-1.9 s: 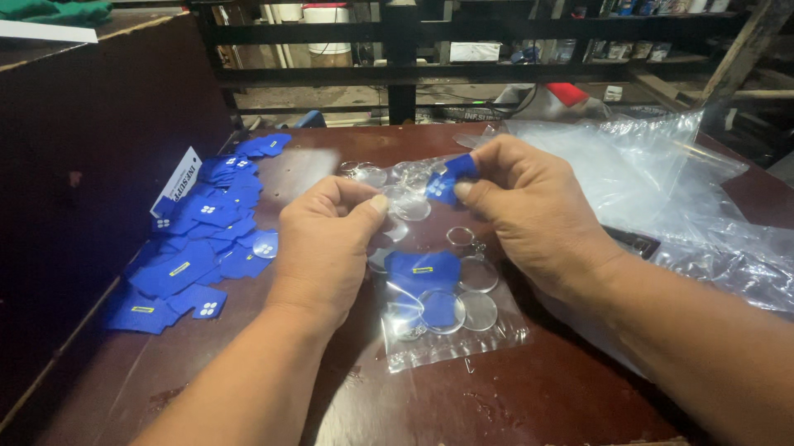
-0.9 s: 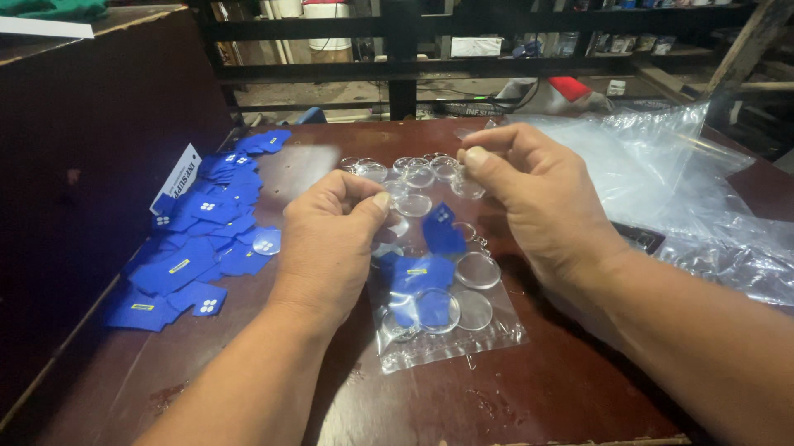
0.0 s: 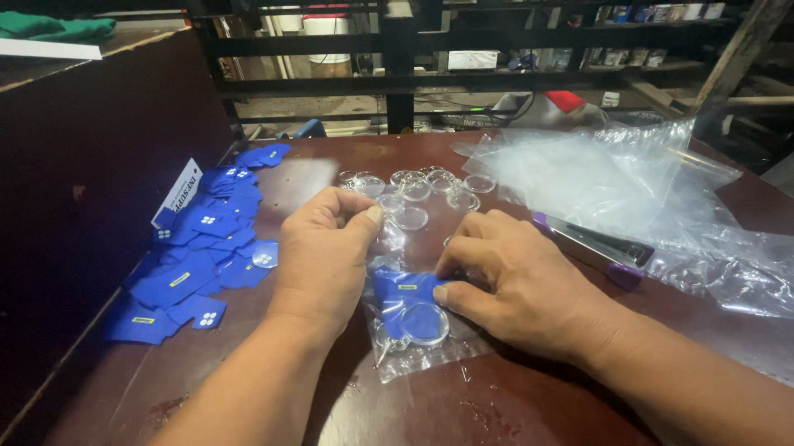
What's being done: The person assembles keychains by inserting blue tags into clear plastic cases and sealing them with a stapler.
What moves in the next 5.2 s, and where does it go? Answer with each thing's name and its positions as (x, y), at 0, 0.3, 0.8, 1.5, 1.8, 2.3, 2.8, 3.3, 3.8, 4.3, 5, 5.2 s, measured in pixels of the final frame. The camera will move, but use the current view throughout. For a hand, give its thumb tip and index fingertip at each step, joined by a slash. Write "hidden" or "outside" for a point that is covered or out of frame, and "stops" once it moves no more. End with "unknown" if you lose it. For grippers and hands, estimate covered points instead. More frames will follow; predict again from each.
small blue fabric tag with white four-dot logo: (452, 244) (456, 244) (455, 249) (470, 235) (460, 234) (462, 236) (464, 220) (431, 161) (438, 175) (430, 287) (420, 291) (432, 257)
right hand: (436, 295)/(442, 285) (456, 248)/(457, 246) (465, 267)/(444, 236) (495, 237)/(471, 237) (473, 247)/(461, 233) (480, 239)/(460, 234) (480, 231)/(463, 229) (435, 183)/(430, 182) (440, 195)/(434, 192) (469, 183)/(462, 172) (430, 292)/(441, 286) (445, 256)/(453, 260)

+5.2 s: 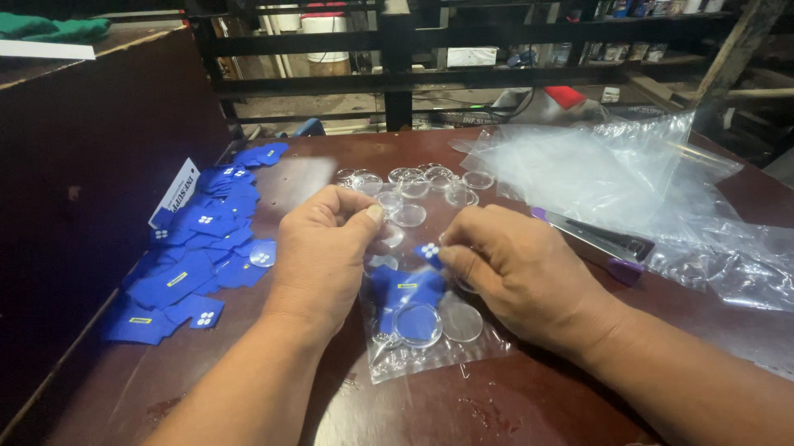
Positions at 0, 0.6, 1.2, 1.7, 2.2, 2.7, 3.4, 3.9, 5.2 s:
small blue fabric tag with white four-dot logo: (431, 253) (452, 238) (439, 238) (444, 226) (453, 219) (452, 221) (433, 207) (430, 171) (443, 296)
right hand: (443, 252)/(451, 256) (452, 251)/(437, 231) (462, 240)/(447, 239) (465, 227)/(461, 226) (472, 221)/(465, 228) (472, 219)/(469, 226) (455, 204)/(454, 207) (439, 183)/(442, 177) (442, 305)/(444, 289)

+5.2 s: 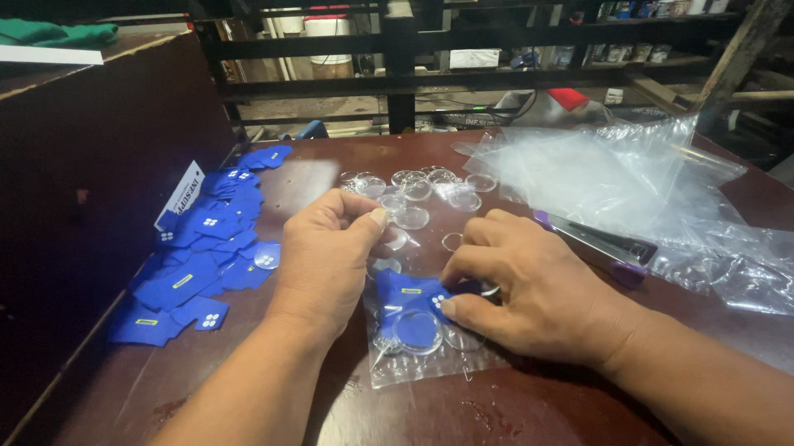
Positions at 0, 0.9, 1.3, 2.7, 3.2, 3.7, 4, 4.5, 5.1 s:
small blue fabric tag with white four-dot logo: (445, 299) (474, 221) (467, 225) (470, 226) (459, 233) (470, 224) (460, 222) (432, 175) (428, 182)
left hand: (384, 214)/(384, 219) (384, 213)/(384, 216) (383, 214)/(385, 220) (385, 217)/(388, 224) (385, 216)/(389, 221) (386, 216)/(386, 224) (390, 219)/(392, 223) stops
right hand: (444, 308)/(446, 292) (491, 235)/(475, 189) (482, 234)/(467, 233) (491, 228)/(480, 228) (479, 237)/(471, 233) (493, 229)/(482, 225) (484, 225)/(478, 221) (444, 176)/(442, 178) (438, 191)/(430, 191)

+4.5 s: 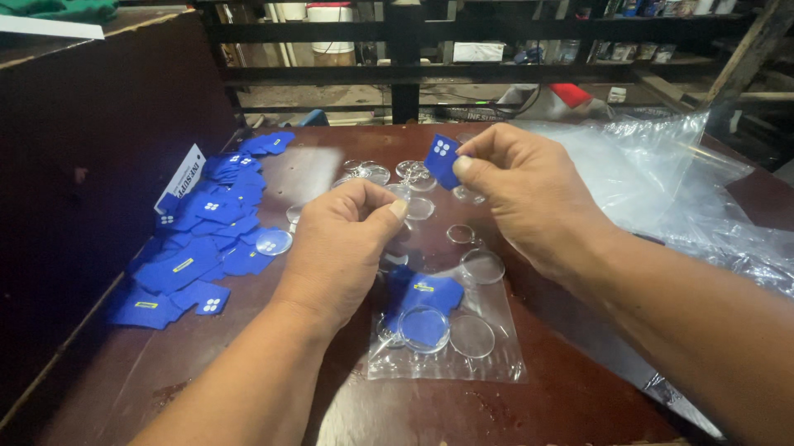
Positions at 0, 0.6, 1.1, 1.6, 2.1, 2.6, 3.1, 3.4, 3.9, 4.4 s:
small blue fabric tag with white four-dot logo: (444, 161) (440, 167) (446, 178) (432, 219) (432, 219) (432, 219) (432, 219) (432, 219) (446, 237) (454, 234)
clear plastic bag with blue tags and keychain parts: (442, 290) (442, 295) (443, 292) (440, 291) (439, 290) (440, 290) (440, 292) (434, 287) (420, 287) (423, 288)
left hand: (403, 204)/(404, 219) (401, 202)/(401, 215) (398, 203)/(398, 213) (396, 202)/(397, 213) (394, 201)/(394, 216) (393, 202)/(396, 216) (393, 203)/(396, 214) (383, 197)/(381, 206) stops
right hand: (454, 164)/(452, 166) (448, 179)/(440, 179) (528, 142)/(499, 138) (505, 229)/(508, 162) (520, 222)/(521, 220) (506, 232)/(512, 170) (508, 230)/(510, 172) (489, 234)/(473, 198) (451, 242)/(448, 242) (458, 235)/(465, 241)

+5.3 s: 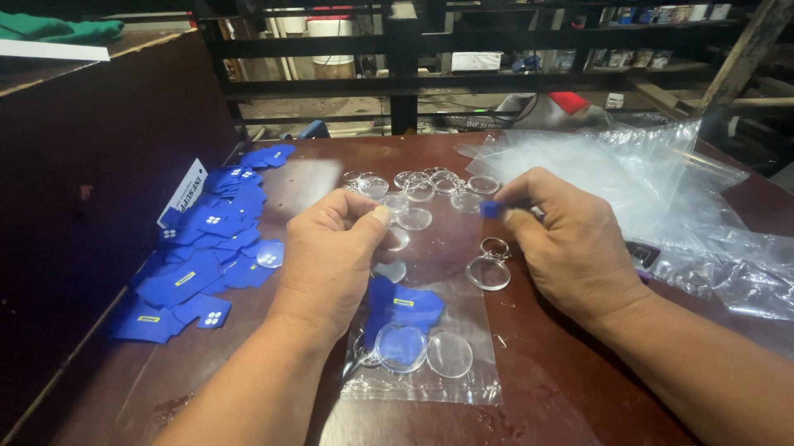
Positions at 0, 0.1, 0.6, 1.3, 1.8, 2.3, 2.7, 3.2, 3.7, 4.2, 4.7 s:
small blue fabric tag with white four-dot logo: (491, 209) (495, 202) (485, 206) (491, 205) (473, 158) (433, 194) (439, 196) (441, 201) (441, 206) (446, 205) (442, 189)
right hand: (504, 211)/(490, 206) (514, 210)/(505, 200) (492, 214)/(489, 207) (500, 208)/(492, 202) (482, 162)/(486, 168) (442, 196)/(445, 200) (451, 195)/(453, 200) (450, 202)/(451, 203) (450, 205)/(454, 208) (453, 208)/(457, 210) (451, 185)/(461, 190)

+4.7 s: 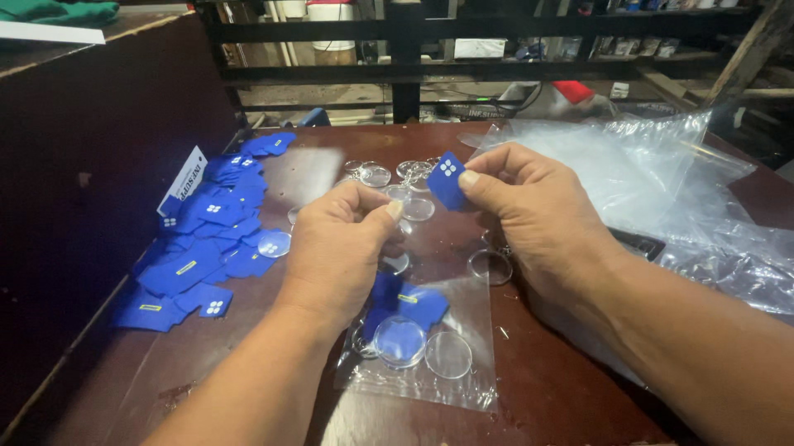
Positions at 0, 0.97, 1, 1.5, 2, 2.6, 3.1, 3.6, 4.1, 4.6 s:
small blue fabric tag with white four-dot logo: (448, 181) (436, 182) (436, 181) (442, 212) (441, 184) (447, 181) (438, 173) (439, 183) (438, 182) (430, 182)
clear plastic bag with blue tags and keychain parts: (424, 300) (425, 299) (426, 298) (427, 294) (437, 253) (442, 203) (433, 191) (440, 197) (442, 199) (433, 195)
left hand: (401, 206)/(397, 218) (399, 203)/(397, 223) (398, 203)/(396, 223) (395, 198)/(396, 207) (335, 158)/(380, 179) (424, 238)/(425, 215) (415, 237)/(416, 198) (403, 217)/(403, 210) (398, 214)/(400, 210) (387, 210)/(390, 201)
right hand: (455, 176)/(465, 181) (450, 185)/(449, 193) (451, 183)/(452, 196) (463, 180)/(454, 173) (458, 165)/(447, 160) (483, 101)/(487, 72) (479, 220)/(472, 214) (483, 221)/(468, 212) (475, 219)/(461, 221) (479, 225)/(463, 217)

